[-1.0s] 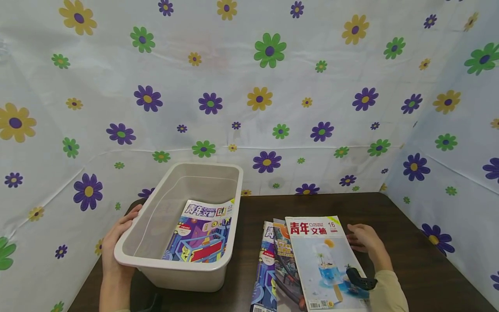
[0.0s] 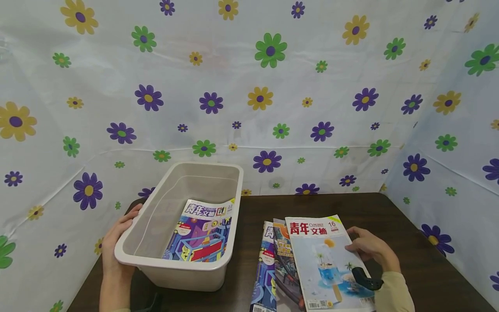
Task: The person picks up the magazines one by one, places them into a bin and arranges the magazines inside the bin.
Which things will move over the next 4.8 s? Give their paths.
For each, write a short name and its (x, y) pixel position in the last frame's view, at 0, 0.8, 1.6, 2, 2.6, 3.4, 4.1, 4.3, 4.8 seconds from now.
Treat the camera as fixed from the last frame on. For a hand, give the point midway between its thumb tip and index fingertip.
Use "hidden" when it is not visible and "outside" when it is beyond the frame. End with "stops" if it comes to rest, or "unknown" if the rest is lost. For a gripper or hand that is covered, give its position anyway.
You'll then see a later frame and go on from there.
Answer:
white and light blue magazine with popsicle cover: (324, 258) (331, 255) (328, 227) (321, 217) (305, 202) (270, 192) (246, 187) (240, 187) (228, 190)
right hand: (347, 242) (353, 231) (355, 212) (356, 204) (345, 192) (311, 183) (292, 179) (287, 178) (275, 180)

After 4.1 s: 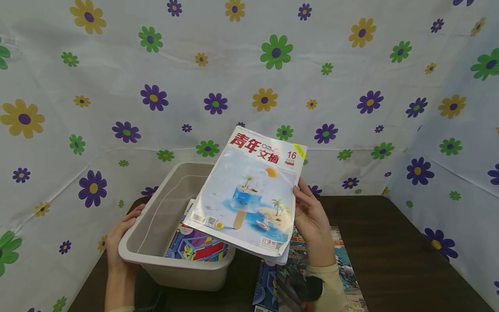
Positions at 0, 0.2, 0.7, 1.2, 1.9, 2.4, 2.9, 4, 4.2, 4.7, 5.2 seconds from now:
white and light blue magazine with popsicle cover: (251, 189) (245, 189) (233, 191) (205, 229) stops
left hand: (133, 213) (132, 213) (133, 214) (133, 213) (132, 215) (132, 214) (131, 216) (128, 230) stops
right hand: (296, 180) (290, 180) (278, 181) (252, 189) (250, 192) (252, 191) (256, 191) (278, 189) (284, 189) (298, 191) (310, 194)

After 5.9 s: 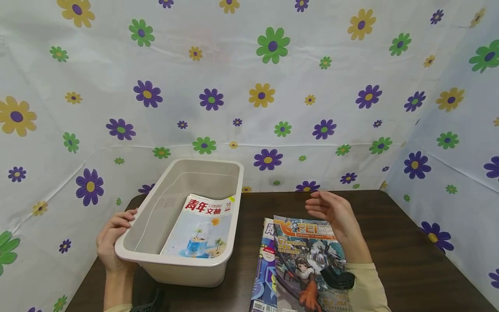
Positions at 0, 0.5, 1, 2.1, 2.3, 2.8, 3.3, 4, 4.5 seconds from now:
right hand: (317, 195) (322, 198) (328, 203) (343, 221) (343, 224) (344, 228) (341, 233) (340, 236) (342, 223)

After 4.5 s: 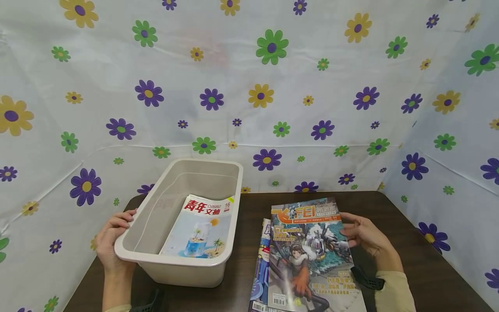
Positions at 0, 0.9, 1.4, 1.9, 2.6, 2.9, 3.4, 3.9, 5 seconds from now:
gray and orange comic magazine: (311, 250) (312, 220) (313, 213) (281, 207) (241, 199) (228, 204) (213, 206) (202, 202) (199, 226)
right hand: (341, 223) (356, 203) (358, 196) unknown

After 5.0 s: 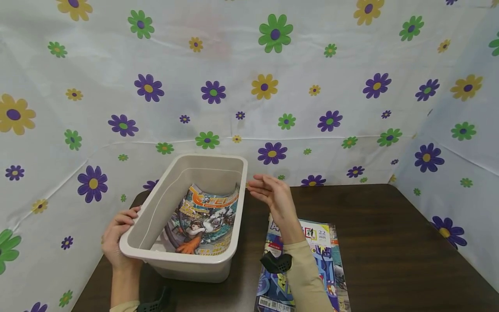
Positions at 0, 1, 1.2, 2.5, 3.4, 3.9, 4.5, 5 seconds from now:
right hand: (259, 176) (261, 177) (263, 177) (294, 178) (319, 185) (327, 191) (335, 208) (334, 223)

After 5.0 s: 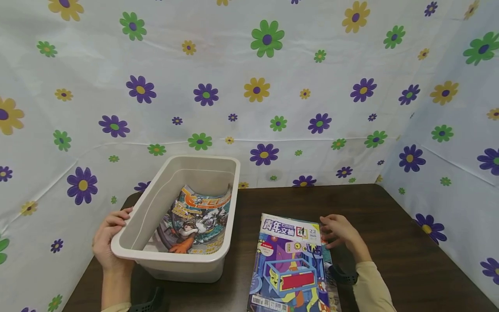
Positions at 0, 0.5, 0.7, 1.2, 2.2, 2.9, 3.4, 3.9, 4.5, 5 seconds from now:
purple cartoon magazine: (289, 263) (290, 263) (289, 263) (284, 260) (280, 228) (284, 210) (260, 202) (239, 193) (227, 193) (216, 196)
right hand: (323, 222) (314, 235) (310, 235) (305, 231) (315, 200) (319, 185) (304, 176) (286, 173) (272, 172) (263, 174)

